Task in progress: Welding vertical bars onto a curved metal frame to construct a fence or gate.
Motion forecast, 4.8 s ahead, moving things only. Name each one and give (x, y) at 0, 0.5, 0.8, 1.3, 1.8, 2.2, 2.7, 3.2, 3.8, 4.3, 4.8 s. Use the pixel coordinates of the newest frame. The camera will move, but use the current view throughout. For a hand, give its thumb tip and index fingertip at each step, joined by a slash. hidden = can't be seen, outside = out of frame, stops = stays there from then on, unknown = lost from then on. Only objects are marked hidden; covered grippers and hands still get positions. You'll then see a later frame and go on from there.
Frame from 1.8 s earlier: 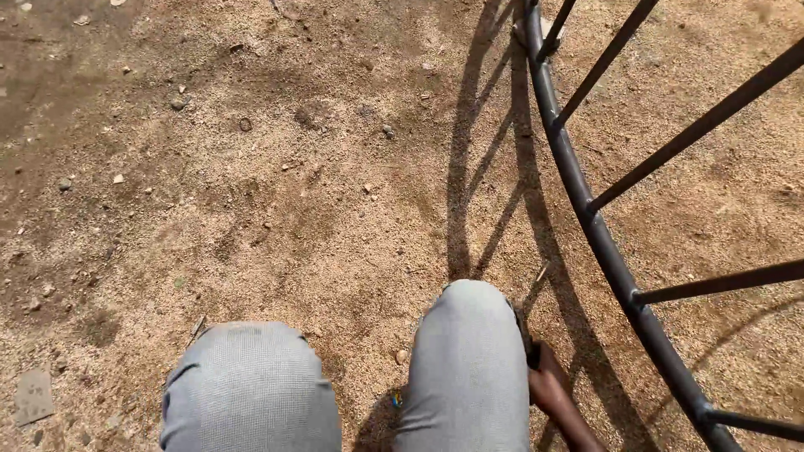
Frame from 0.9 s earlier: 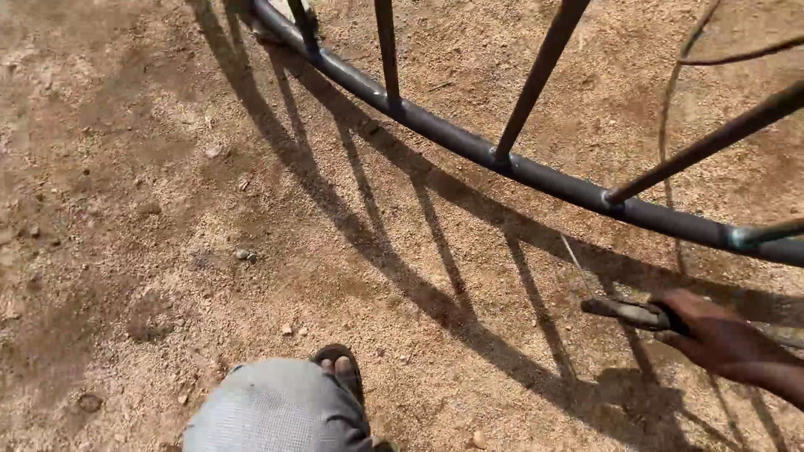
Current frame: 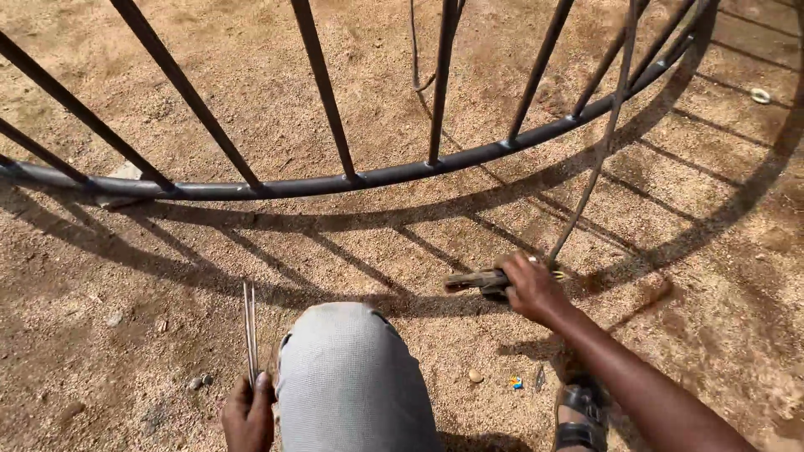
black and yellow electrode holder with rod: (485, 281) (557, 273) (611, 322) (564, 310) (451, 278) (474, 258) (457, 235) (458, 229) (455, 232) stops
bunch of welding rods: (251, 345) (465, 30) (619, 24) (347, 117) (219, 333) (235, 355) (372, 245) (466, 247) (461, 247) (460, 247) (469, 246)
black welding cable: (608, 138) (559, 125) (559, 148) (331, 182) (168, 283) (183, 272) (322, 225) (338, 231) (338, 231) (334, 232) (329, 234)
left hand: (261, 376)/(270, 385) (432, 66)/(410, 79) (603, 19)/(597, 14) (337, 123)/(313, 139) (204, 347)/(195, 337) (215, 395)/(214, 388) (357, 250)/(352, 253) (454, 247)/(445, 254) (449, 249)/(446, 253) (448, 251)/(445, 252) (458, 249)/(458, 242)
right hand: (511, 291)/(501, 268) (565, 278)/(562, 266) (620, 315)/(617, 308) (576, 303)/(567, 306) (452, 283)/(457, 274) (492, 249)/(472, 254) (439, 244)/(450, 236) (458, 250)/(459, 235) (447, 252)/(451, 238) (434, 256)/(444, 242) (438, 252)/(445, 244)

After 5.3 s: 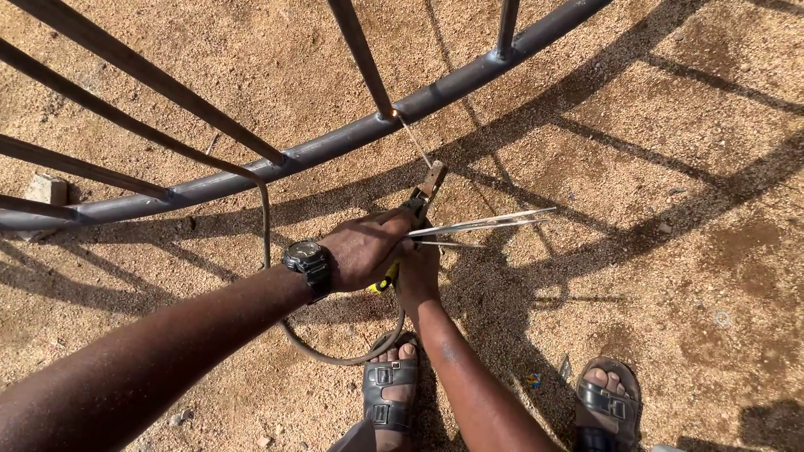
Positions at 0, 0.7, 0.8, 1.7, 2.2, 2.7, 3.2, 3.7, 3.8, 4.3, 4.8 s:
black and yellow electrode holder with rod: (418, 205) (413, 204) (413, 205) (462, 204) (439, 197) (431, 194) (430, 193) (430, 193) (427, 194) (428, 196) (432, 190)
bunch of welding rods: (437, 230) (427, 230) (428, 230) (386, 280) (249, 314) (231, 331) (232, 335) (235, 336) stops
black welding cable: (266, 236) (265, 238) (268, 240) (248, 248) (305, 244) (285, 252) (295, 248) (293, 244) stops
left hand: (410, 246)/(408, 235) (402, 244)/(405, 230) (402, 246)/(405, 232) (366, 291)/(360, 281) (247, 320)/(239, 322) (224, 332)/(219, 343) (222, 338)/(222, 348) (226, 339)/(223, 353) (222, 341)/(222, 348) (227, 339)/(222, 356) (227, 341)/(224, 359)
right hand: (398, 244)/(398, 227) (390, 240)/(395, 219) (393, 236)/(397, 221) (436, 239)/(455, 204) (424, 238)/(457, 180) (423, 232)/(451, 173) (421, 229)/(449, 181) (420, 231)/(447, 179) (419, 231)/(445, 179) (420, 229)/(447, 185) (422, 235)/(454, 177)

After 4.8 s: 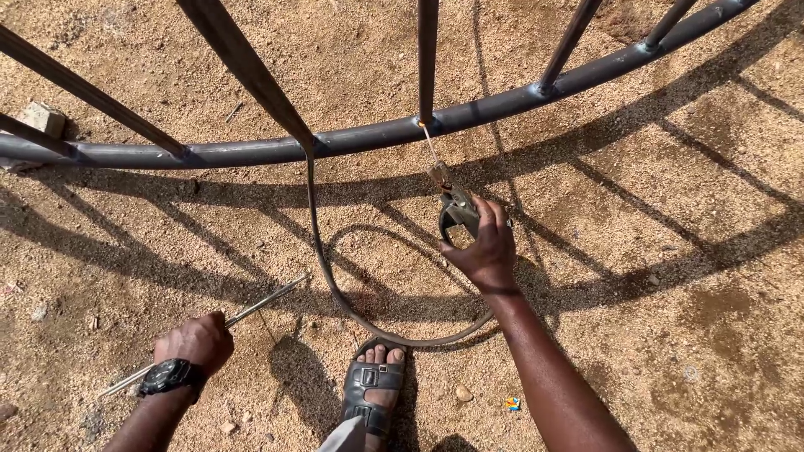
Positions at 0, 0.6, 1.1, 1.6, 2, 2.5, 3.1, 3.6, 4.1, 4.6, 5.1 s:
black and yellow electrode holder with rod: (456, 207) (455, 206) (460, 208) (456, 207) (456, 206) (460, 207) (455, 207) (455, 210) (458, 208) (457, 205) (484, 212)
bunch of welding rods: (229, 323) (228, 325) (226, 328) (227, 328) (228, 328) (227, 328) (226, 329) (226, 330) (218, 330) (218, 333) (246, 312)
left hand: (220, 322)/(213, 340) (220, 326)/(213, 343) (218, 328)/(211, 342) (219, 327)/(210, 346) (220, 329)/(211, 347) (219, 328)/(212, 346) (220, 329)/(213, 343) (221, 330)/(211, 348) (218, 334)/(213, 344) (220, 336)/(215, 343) (250, 325)/(246, 327)
right hand: (438, 247)/(479, 199) (437, 244)/(478, 196) (439, 239)/(485, 197) (435, 243)/(481, 197) (436, 242)/(481, 196) (436, 240)/(484, 198) (435, 239)/(477, 198) (436, 239)/(481, 200) (436, 238)/(481, 199) (434, 236)/(481, 198) (451, 223)/(474, 204)

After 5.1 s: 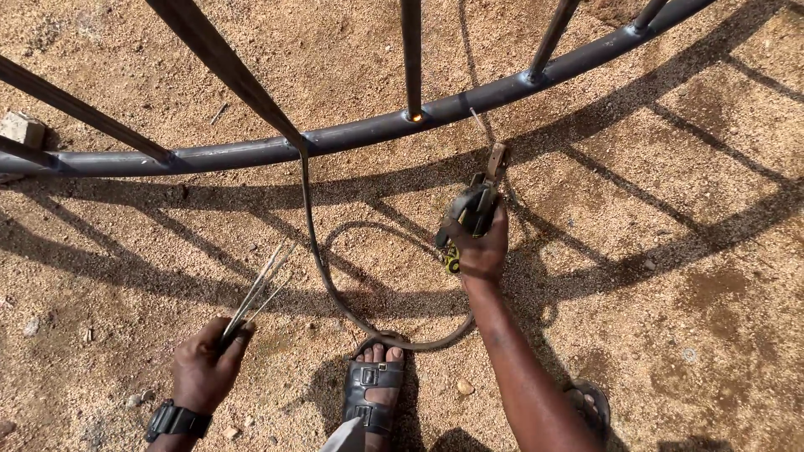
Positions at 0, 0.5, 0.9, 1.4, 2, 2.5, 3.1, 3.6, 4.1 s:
black and yellow electrode holder with rod: (475, 207) (469, 220) (465, 217) (457, 203) (449, 198) stops
bunch of welding rods: (239, 316) (386, 162) (379, 134) (377, 134) (379, 134) (381, 137) (385, 139) (388, 134) (385, 141)
black welding cable: (312, 232) (338, 280) (338, 271) (338, 269) (333, 274) (334, 276) (333, 275) (319, 208) (319, 205)
left hand: (244, 329)/(240, 332) (380, 165)/(377, 160) (381, 142)/(371, 139) (379, 142)/(369, 144) (378, 144)/(367, 148) (380, 145)/(372, 144) (383, 148)/(373, 154) (384, 153)/(379, 165) (381, 157)/(376, 165)
right hand: (442, 220)/(465, 199) (445, 238)/(470, 218) (438, 241)/(462, 218) (428, 230)/(467, 202) (423, 223)/(469, 193) (424, 224)/(462, 196) (422, 222)/(461, 197) (420, 222)/(466, 192) (421, 223)/(467, 191)

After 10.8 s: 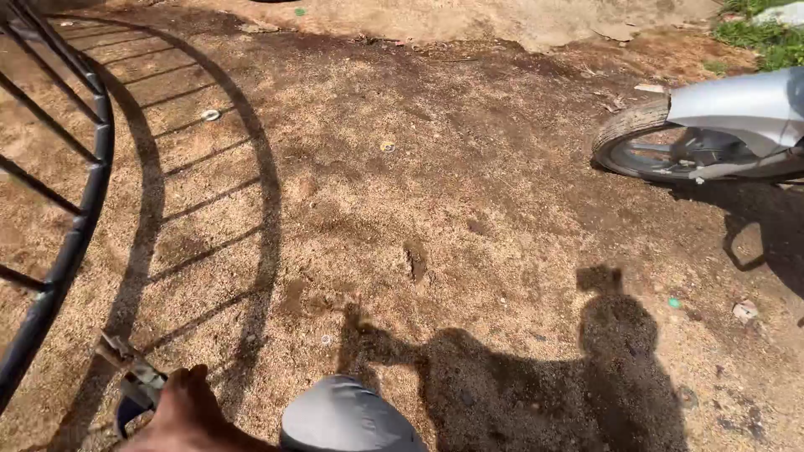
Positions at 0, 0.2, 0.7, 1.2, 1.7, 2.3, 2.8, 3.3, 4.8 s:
black and yellow electrode holder with rod: (138, 379) (160, 369) outside outside outside outside outside outside outside
black welding cable: hidden outside outside outside outside (25, 351) (33, 356) (38, 354) (31, 357)
left hand: (137, 408)/(141, 411) outside outside outside outside outside outside outside outside
right hand: outside/(166, 405) (144, 433)/(167, 401) outside/(104, 442) outside/(133, 433) outside outside outside outside outside

